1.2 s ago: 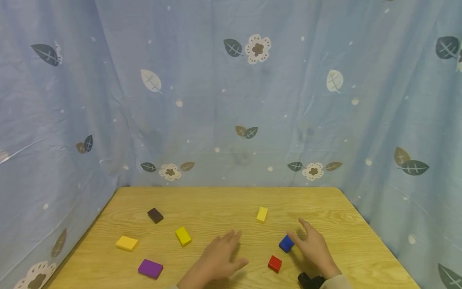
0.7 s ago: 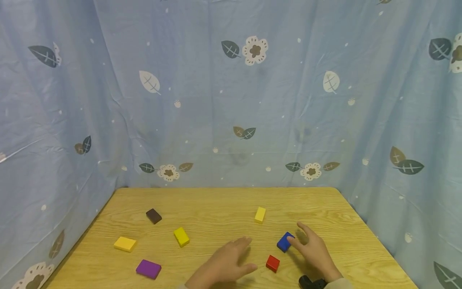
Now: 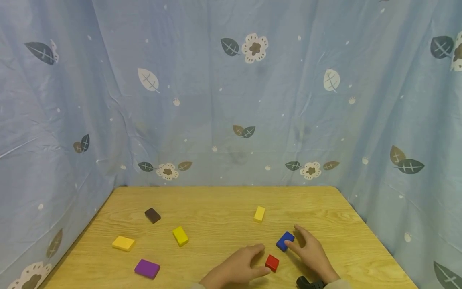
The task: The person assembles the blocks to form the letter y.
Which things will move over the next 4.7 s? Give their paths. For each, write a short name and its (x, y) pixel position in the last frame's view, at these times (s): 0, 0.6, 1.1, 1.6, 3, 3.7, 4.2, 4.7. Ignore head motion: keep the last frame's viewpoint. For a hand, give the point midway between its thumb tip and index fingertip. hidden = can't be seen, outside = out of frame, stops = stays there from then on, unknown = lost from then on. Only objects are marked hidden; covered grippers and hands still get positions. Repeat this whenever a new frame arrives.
red block: (272, 262) (272, 262) (272, 262) (273, 262) (272, 260) (268, 256) (265, 252) (261, 247)
left hand: (269, 258) (273, 261) (275, 262) (277, 264) (278, 263) (273, 258) (269, 254) (265, 250)

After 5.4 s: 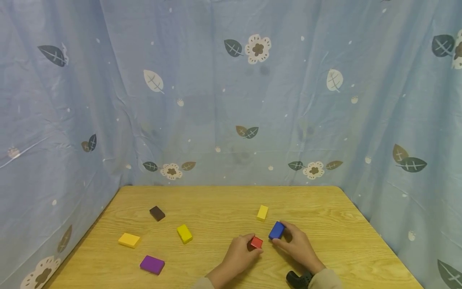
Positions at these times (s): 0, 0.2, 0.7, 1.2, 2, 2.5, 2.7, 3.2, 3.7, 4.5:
blue block: (276, 231) (274, 230) (267, 227) (261, 225) (258, 224) stops

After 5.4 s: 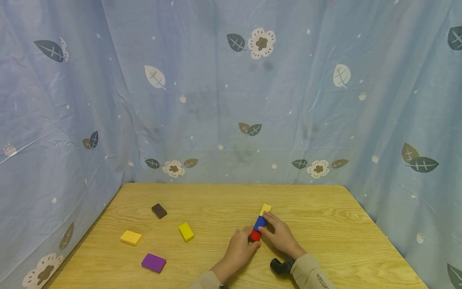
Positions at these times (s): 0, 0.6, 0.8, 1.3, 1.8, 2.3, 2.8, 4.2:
left hand: (259, 236) (258, 235) (259, 234) (259, 234) (255, 233) (226, 223) (199, 218) (186, 232)

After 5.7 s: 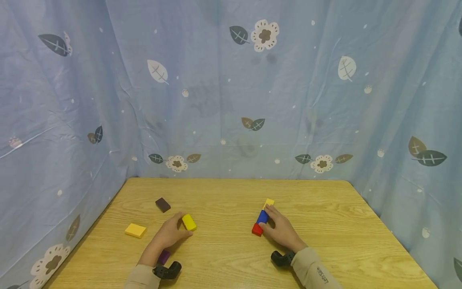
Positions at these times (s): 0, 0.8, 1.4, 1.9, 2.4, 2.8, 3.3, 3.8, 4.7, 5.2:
bright yellow block: (189, 222) (194, 219) (202, 216) (213, 213) (220, 210) (224, 209) (229, 209) (235, 213) (243, 218) (244, 218)
left hand: (188, 224) (195, 221) (203, 218) (213, 215) (219, 212) (224, 210) (229, 210) (235, 215) (245, 219) (246, 220)

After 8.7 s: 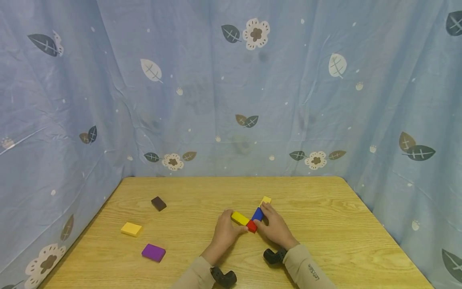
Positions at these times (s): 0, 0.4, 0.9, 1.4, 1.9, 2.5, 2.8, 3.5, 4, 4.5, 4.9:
left hand: (242, 222) (241, 221) (238, 219) (231, 215) (224, 211) (208, 204) (201, 203) (179, 200) (171, 198) (164, 194) (157, 194)

